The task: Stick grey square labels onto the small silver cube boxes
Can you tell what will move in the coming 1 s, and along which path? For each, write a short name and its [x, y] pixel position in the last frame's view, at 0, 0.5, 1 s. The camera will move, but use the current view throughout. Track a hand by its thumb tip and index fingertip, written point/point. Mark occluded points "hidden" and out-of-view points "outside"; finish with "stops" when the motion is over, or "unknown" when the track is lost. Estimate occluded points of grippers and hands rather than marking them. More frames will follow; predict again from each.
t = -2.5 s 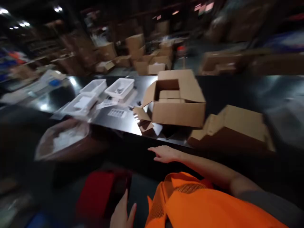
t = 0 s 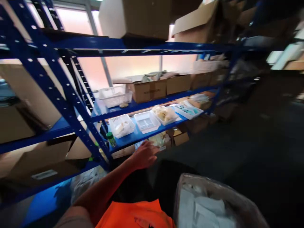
left hand: [153, 156]/[158, 151] [115, 103]/[111, 98] [115, 100]/[111, 99]

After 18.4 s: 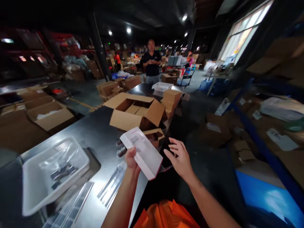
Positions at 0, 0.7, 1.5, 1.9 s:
pink and white flat box: hidden [136, 175] [145, 183] [143, 192]
right hand: [165, 150]/[168, 141] [142, 168]/[134, 161] [153, 174]/[147, 158] [143, 176]/[139, 165]

